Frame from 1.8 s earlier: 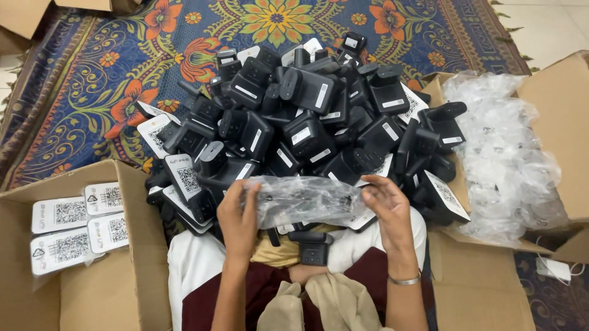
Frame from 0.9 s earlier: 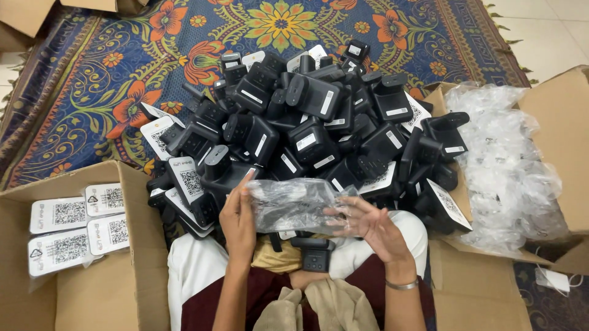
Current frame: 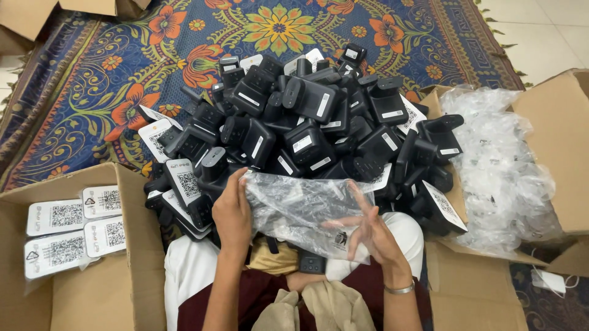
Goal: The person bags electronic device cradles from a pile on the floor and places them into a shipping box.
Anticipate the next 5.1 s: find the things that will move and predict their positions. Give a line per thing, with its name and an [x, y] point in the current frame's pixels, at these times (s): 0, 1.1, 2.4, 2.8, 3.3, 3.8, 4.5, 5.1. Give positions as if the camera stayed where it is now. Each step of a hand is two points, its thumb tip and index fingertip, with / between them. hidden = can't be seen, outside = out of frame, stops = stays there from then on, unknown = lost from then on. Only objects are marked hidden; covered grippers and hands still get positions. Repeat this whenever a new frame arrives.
clear plastic bag: [304, 211] [281, 186] [352, 221] [336, 255] [336, 255] [293, 230] [320, 226] [307, 229]
black cradle with white QR face: [312, 262] [308, 252] [390, 233] [369, 232] [367, 235] [330, 233] [319, 243] [305, 242]
left hand: [243, 180]/[243, 168] [286, 206]/[292, 203] [336, 225]/[352, 197] [321, 227]/[336, 195] [321, 232]/[334, 202] [347, 253]/[369, 220] [303, 228]/[318, 196] [286, 214]/[291, 208]
right hand: [380, 205]/[352, 183] [309, 236]/[313, 227] [434, 224]/[416, 212] [397, 229]/[388, 218] [386, 233]/[383, 220] [366, 242]/[361, 228] [324, 230]/[325, 227] [313, 231]/[324, 234]

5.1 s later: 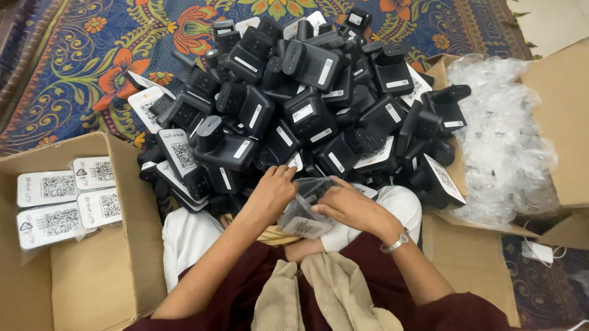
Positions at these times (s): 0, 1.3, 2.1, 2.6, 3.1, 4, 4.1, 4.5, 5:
clear plastic bag: [307, 208] [324, 216] [317, 226] [316, 220] [292, 181] [40, 248] [52, 248] [52, 259] [6, 274]
black cradle with white QR face: [306, 221] [319, 225] [317, 231] [313, 225] [294, 188] [43, 245] [56, 246] [55, 256] [7, 271]
left hand: [286, 192]/[291, 187] [319, 200]/[315, 185] [327, 222]/[320, 206] [323, 212]/[313, 200] [269, 190]/[270, 182] [88, 244]/[66, 246] [96, 242]/[83, 244] [94, 250]/[78, 255] [90, 197]/[87, 201]
right hand: [315, 210]/[325, 213] [344, 221]/[336, 218] [310, 209]/[308, 205] [334, 199]/[328, 196] [299, 206]/[306, 182] [98, 255]/[108, 248] [96, 256]/[108, 250] [98, 260]/[111, 253] [111, 255]/[107, 251]

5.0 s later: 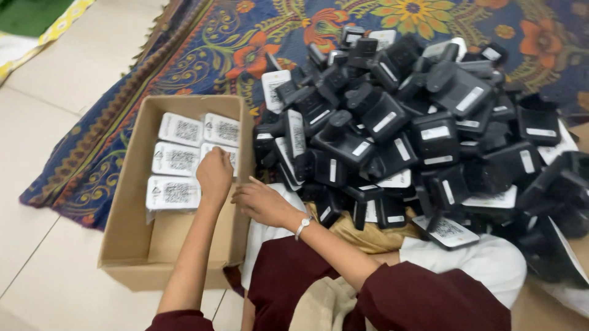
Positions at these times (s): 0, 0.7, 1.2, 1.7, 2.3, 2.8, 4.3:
clear plastic bag: hidden hidden hidden outside [555, 222] [532, 212] [512, 237]
left hand: [227, 153]/[222, 156] outside outside outside [518, 198]/[532, 197] [502, 192]/[509, 186] [527, 211]/[510, 172]
right hand: [243, 209]/[239, 204] outside outside outside outside [563, 261]/[538, 249] [563, 267]/outside

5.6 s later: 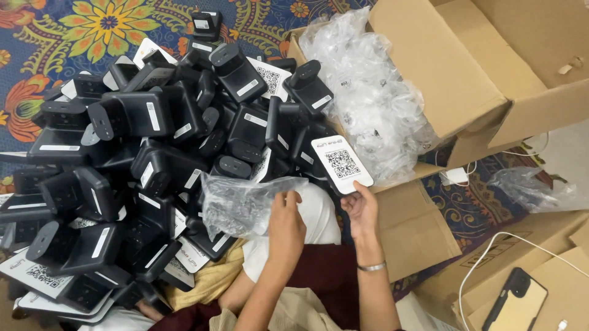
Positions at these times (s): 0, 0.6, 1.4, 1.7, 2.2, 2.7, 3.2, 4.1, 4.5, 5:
clear plastic bag: [247, 204] [292, 203] [295, 179] [291, 174] [319, 196] [310, 218] [317, 212] [318, 194] [319, 198] [319, 201]
black cradle with white QR face: [341, 165] [361, 218] [323, 212] [307, 198] [311, 209] [310, 227] [309, 226] [318, 218] stops
left hand: [290, 213]/[295, 196] [293, 202]/[301, 194] [278, 204]/[288, 176] [321, 236]/[342, 199] [342, 246]/[361, 201] [278, 217]/[308, 186] [280, 205]/[292, 196] [283, 171]/[272, 166] [296, 195]/[267, 131] [305, 179]/[291, 158]
right hand: [358, 183]/[352, 181] [397, 198]/[376, 186] [363, 196]/[342, 197] [341, 203]/[334, 199] [339, 208]/[337, 209] [314, 209]/[314, 209] [344, 230]/[349, 211] [350, 187]/[367, 143] [347, 191]/[341, 184] [345, 191]/[338, 191]

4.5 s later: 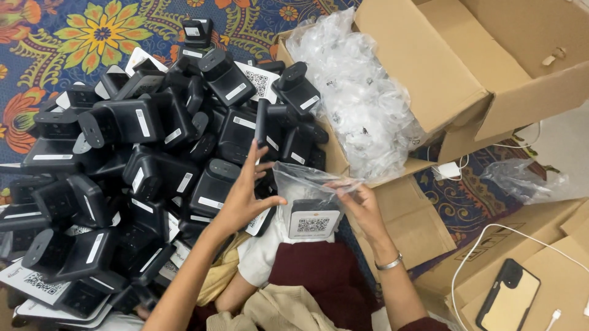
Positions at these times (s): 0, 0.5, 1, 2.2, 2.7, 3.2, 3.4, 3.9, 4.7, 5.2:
clear plastic bag: [310, 200] [311, 204] [313, 206] [309, 217] [225, 241] outside outside outside outside outside
black cradle with white QR face: [312, 221] [311, 221] [314, 224] [309, 222] [226, 247] outside outside outside outside outside
left hand: [285, 199]/[253, 138] [297, 182]/[282, 162] [300, 192]/[305, 182] [312, 218]/[301, 206] [201, 260]/[207, 242] outside outside outside outside outside
right hand: [337, 192]/[331, 186] [335, 192]/[329, 193] [314, 183]/[306, 182] [324, 192]/[325, 189] [227, 279]/[253, 228] outside/[74, 293] outside outside outside outside

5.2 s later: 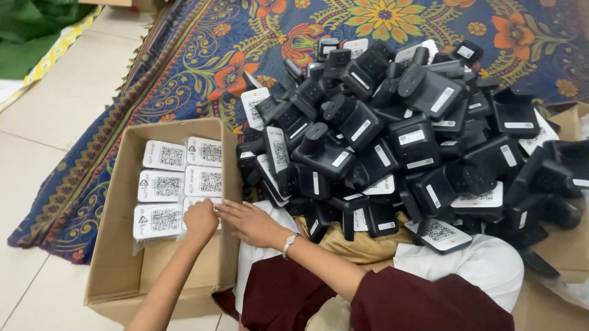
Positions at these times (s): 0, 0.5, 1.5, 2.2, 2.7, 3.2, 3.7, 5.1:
clear plastic bag: hidden hidden hidden hidden [571, 261] outside [585, 244] [568, 273]
left hand: [216, 214]/[212, 211] [446, 196]/[453, 179] outside outside [551, 211]/[532, 210] [569, 241]/[577, 222] [560, 214]/[568, 206] [544, 184]/[538, 185]
right hand: [228, 234]/[221, 215] [455, 205]/[463, 188] outside outside outside outside outside outside

